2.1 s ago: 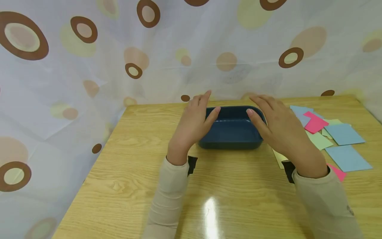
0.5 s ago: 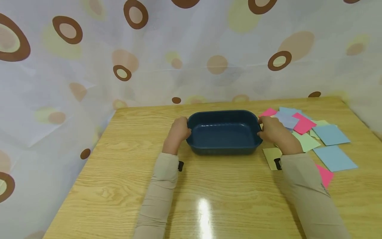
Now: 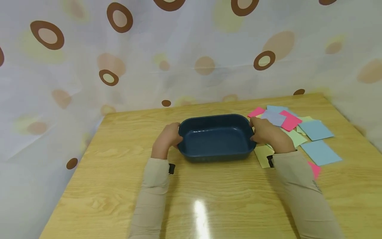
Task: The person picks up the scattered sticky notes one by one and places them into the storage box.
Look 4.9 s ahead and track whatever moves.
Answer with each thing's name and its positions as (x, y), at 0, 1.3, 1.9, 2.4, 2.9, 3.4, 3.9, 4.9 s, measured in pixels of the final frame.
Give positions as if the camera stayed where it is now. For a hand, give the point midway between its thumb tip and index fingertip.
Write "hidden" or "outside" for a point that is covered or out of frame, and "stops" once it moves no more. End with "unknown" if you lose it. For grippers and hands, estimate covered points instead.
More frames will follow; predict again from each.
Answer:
lavender sticky note: (273, 118) (270, 119) (273, 118) (270, 112) (252, 102) (218, 123) (200, 139) hidden
right hand: (253, 133) (279, 118) (280, 117) (276, 108) (257, 99) (223, 118) (205, 132) unknown

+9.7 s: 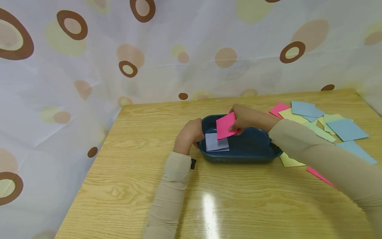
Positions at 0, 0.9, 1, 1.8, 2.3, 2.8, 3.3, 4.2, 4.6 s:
bright pink sticky note: (227, 125) (216, 139) stops
right hand: (232, 122) (224, 136) (225, 135) (220, 142) (220, 144) (218, 140) (226, 116) (308, 99) (302, 107)

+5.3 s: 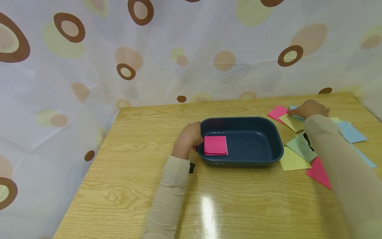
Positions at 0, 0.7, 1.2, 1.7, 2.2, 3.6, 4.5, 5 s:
light blue sticky note: (300, 112) (298, 113) (291, 101) (254, 97) (222, 130) (214, 146) stops
right hand: (299, 112) (298, 113) (293, 103) (256, 100) (226, 130) (217, 145) (225, 120) (295, 103)

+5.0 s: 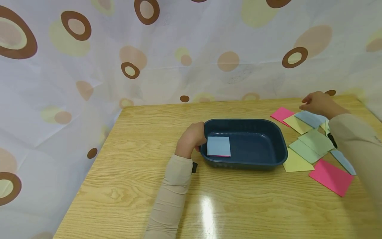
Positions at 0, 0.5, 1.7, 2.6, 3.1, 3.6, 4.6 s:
light blue sticky note: (310, 118) hidden (303, 109) (231, 124) (220, 141) (218, 145) (218, 145)

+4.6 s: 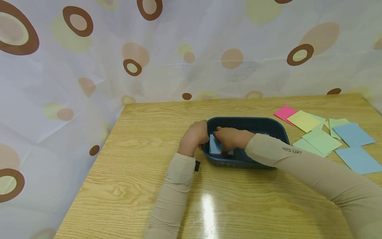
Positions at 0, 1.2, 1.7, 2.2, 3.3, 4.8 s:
yellow sticky note: (304, 121) (304, 121) (304, 121) (303, 120) (297, 118) (226, 136)
right hand: (221, 146) (255, 101) unknown

